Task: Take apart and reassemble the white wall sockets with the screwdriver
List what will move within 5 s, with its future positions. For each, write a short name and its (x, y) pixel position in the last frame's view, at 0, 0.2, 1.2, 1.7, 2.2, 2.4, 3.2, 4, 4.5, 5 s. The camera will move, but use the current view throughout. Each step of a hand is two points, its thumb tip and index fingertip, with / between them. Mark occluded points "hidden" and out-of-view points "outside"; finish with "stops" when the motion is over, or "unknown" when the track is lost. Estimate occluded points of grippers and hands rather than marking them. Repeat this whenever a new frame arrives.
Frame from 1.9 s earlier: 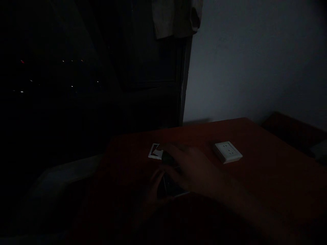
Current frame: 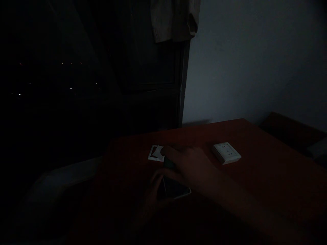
right hand: (164, 168)/(163, 156) (169, 172)/(159, 153) (165, 167)/(161, 154) (167, 170)/(157, 148) (169, 172)/(155, 148) (165, 166)/(159, 150) (166, 166)/(161, 150) (167, 165)/(162, 149) (169, 168)/(159, 146) (170, 170)/(157, 148)

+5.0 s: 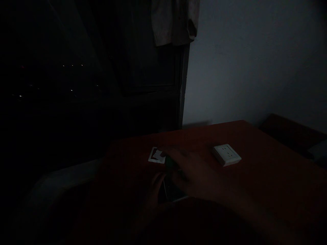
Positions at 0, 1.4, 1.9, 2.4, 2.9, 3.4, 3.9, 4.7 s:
green-handled screwdriver: (170, 164) (171, 167) (169, 164) (170, 164) (178, 165) (192, 165) (194, 163) (197, 167)
white wall switch body: (174, 190) (174, 190) (174, 191) (175, 190) (176, 188) (177, 183) stops
white switch rocker: (159, 154) (159, 154) (159, 154) (159, 154) (159, 154) (159, 154) (166, 150) (184, 172)
left hand: (174, 202)/(166, 172) (173, 203)/(165, 173) (173, 203)/(166, 173) (172, 203)/(166, 174) (173, 203)/(167, 173) (170, 196)/(165, 171) (166, 156)/(160, 148) (178, 184)/(181, 164)
right hand: (171, 172)/(158, 150) (173, 173)/(157, 151) (168, 170)/(161, 155) (163, 172)/(166, 158) (171, 170)/(172, 160) (200, 165)/(194, 166) (197, 166)/(193, 165) (192, 171)/(191, 170)

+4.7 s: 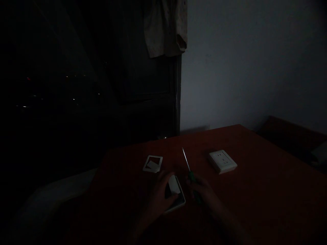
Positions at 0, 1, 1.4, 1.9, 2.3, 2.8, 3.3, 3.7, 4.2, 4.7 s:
green-handled screwdriver: (192, 176) (183, 182) (182, 183) (180, 185) (191, 176) (191, 176) (190, 176) (190, 176) (190, 177) (181, 183)
white switch rocker: (174, 184) (174, 190) stops
white switch rocker: (153, 165) (153, 165) (153, 165) (153, 165) (152, 166) (154, 166) (156, 168) (166, 192) stops
left hand: (173, 195)/(176, 174) (169, 192)/(169, 178) (171, 193)/(171, 179) (171, 194)/(171, 178) (159, 176)/(157, 166) (157, 167)/(154, 158) (159, 173)/(160, 161) (167, 203)/(172, 180) (163, 190)/(164, 177) (166, 189)/(166, 178)
right hand: (187, 181)/(186, 179) (178, 187)/(177, 186) (176, 188)/(173, 182) (177, 189)/(173, 186) (184, 180)/(183, 181) (184, 179)/(183, 181) (184, 179)/(182, 180) (184, 180)/(183, 182) (184, 180)/(183, 183) (176, 187)/(174, 181)

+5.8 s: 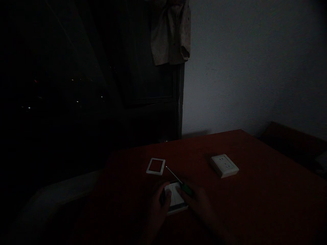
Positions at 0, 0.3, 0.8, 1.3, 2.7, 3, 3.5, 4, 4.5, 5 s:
green-handled screwdriver: (184, 186) (186, 184) (188, 182) (190, 180) (193, 179) (191, 181) (187, 182) stops
white square cover frame: (156, 167) (156, 167) (159, 166) (161, 167) (179, 196) (177, 197) (177, 198) (176, 196) stops
left hand: (170, 192)/(171, 183) (165, 186)/(165, 178) (163, 171)/(156, 159) (160, 175)/(157, 156) (174, 213)/(171, 179) (172, 213)/(174, 184) (175, 216)/(175, 184) (175, 214)/(173, 183) (177, 213)/(171, 181) (171, 209)/(168, 181)
right hand: (179, 190)/(178, 189) (182, 188)/(180, 184) (184, 186)/(184, 190) (186, 186)/(186, 191) (186, 184)/(184, 185) (183, 185)/(183, 185) (183, 187)/(183, 189) (182, 187)/(181, 184) (182, 187)/(180, 181) (184, 186)/(183, 185)

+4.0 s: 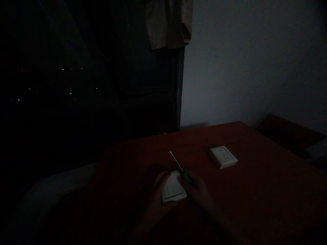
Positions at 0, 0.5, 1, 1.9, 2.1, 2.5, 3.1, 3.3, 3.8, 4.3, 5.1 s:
green-handled screwdriver: (184, 174) (184, 174) (185, 174) (235, 186) (229, 182) (221, 170) (220, 169) stops
white wall switch body: (174, 188) (173, 188) (173, 186) (206, 160) (206, 159) (205, 161) (206, 159) (205, 158) stops
white switch rocker: (177, 185) (177, 185) (177, 183) (209, 157) (209, 157) (208, 158) (209, 156) (208, 156) stops
white switch rocker: (169, 188) (169, 188) (169, 185) (203, 159) (203, 159) (202, 159) (203, 158) (202, 157) stops
white square cover frame: (174, 187) (174, 187) (174, 185) (206, 158) (206, 158) (205, 159) (206, 158) (205, 156) stops
left hand: (173, 203)/(171, 174) (174, 203)/(169, 173) (169, 198)/(165, 173) (207, 171)/(198, 151) (207, 170)/(198, 151) (189, 173)/(184, 158) (205, 171)/(199, 151) (204, 169)/(198, 150) (203, 167)/(198, 148) (196, 172)/(194, 154) (177, 185)/(183, 175)
right hand: (180, 178)/(179, 175) (180, 179)/(177, 173) (182, 177)/(181, 176) (241, 191)/(232, 179) (235, 186)/(225, 177) (225, 173)/(217, 168) (222, 170)/(219, 165) (221, 169)/(218, 165) (222, 168)/(217, 164) (218, 168)/(214, 163) (180, 180)/(172, 171)

